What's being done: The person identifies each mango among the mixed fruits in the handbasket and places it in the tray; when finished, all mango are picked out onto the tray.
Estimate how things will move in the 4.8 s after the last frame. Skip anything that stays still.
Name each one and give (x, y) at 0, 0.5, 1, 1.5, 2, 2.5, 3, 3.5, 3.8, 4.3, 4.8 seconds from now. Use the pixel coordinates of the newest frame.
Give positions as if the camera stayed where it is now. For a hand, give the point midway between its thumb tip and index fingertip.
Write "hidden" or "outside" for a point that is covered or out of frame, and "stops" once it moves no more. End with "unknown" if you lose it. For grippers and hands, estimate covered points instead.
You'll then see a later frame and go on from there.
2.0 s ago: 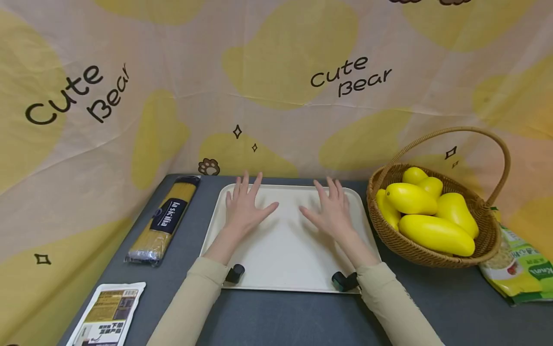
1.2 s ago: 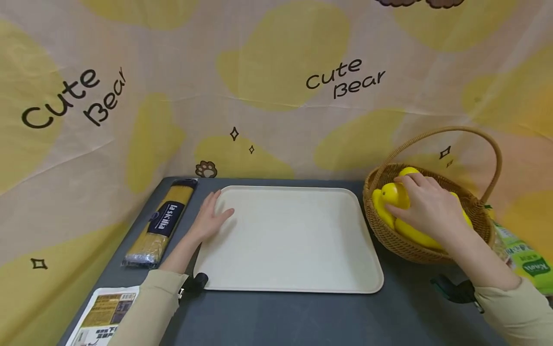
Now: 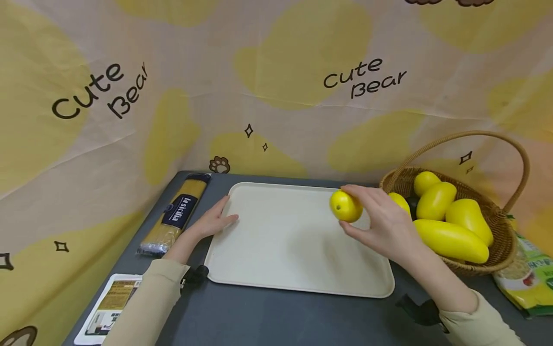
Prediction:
yellow mango: (347, 205) (279, 211) (257, 202) stops
right hand: (340, 208) (272, 214) (251, 211) (245, 212) (242, 212) (244, 210) (281, 212) (384, 233) (439, 227) (447, 238) (448, 235)

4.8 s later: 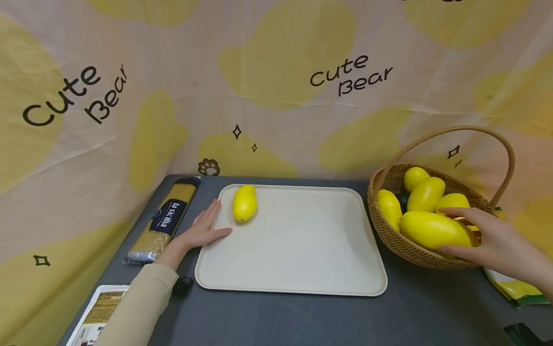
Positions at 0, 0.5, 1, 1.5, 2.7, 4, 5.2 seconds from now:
yellow mango: (436, 232) (416, 214) (337, 211) (297, 209) (279, 203) stops
right hand: (438, 231) (417, 206) (339, 203) (302, 202) (281, 191) stops

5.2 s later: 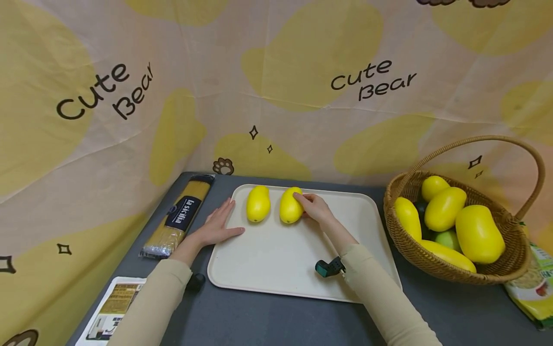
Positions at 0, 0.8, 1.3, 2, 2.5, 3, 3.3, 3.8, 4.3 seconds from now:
yellow mango: (480, 234) (480, 234) (480, 234) (477, 234) (475, 232) (444, 212) (383, 217) (336, 214) (328, 211)
right hand: (294, 196) (322, 194) (379, 228) (468, 221) (466, 216) (436, 200) (374, 206) (329, 203) (322, 199)

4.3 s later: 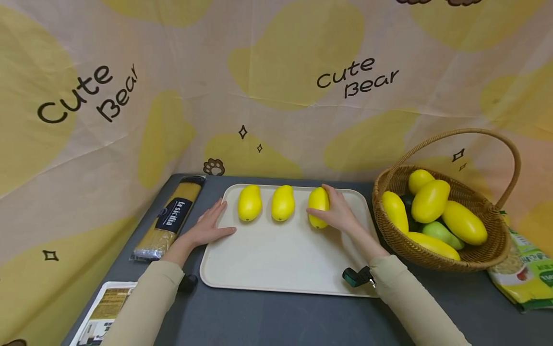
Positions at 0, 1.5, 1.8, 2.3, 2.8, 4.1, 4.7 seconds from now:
right hand: (313, 197) (308, 196) (307, 196) (308, 195) (327, 201) (427, 185) (423, 191)

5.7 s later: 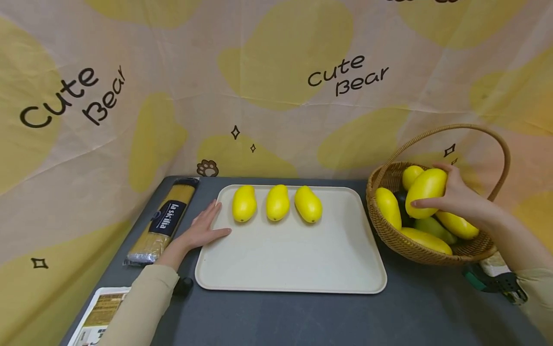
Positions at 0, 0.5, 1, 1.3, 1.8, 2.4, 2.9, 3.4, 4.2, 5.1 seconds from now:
yellow mango: (426, 193) (415, 201) (360, 220) (344, 218) (341, 210) (339, 207) stops
right hand: (425, 180) (415, 189) (359, 210) (342, 212) (340, 203) (337, 201) (336, 200) (336, 201) (337, 198) (406, 184)

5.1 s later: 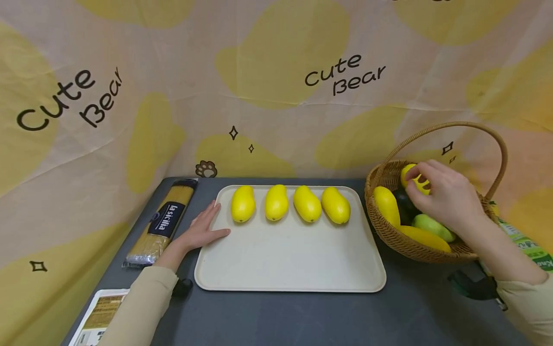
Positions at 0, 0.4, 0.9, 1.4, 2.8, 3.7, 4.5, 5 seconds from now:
yellow mango: (414, 179) (414, 179) (416, 182) (415, 179) (355, 239) (259, 261) (235, 257) (231, 259)
right hand: (404, 183) (424, 169) (414, 180) (416, 185) (354, 235) (262, 247) (236, 244) (233, 243)

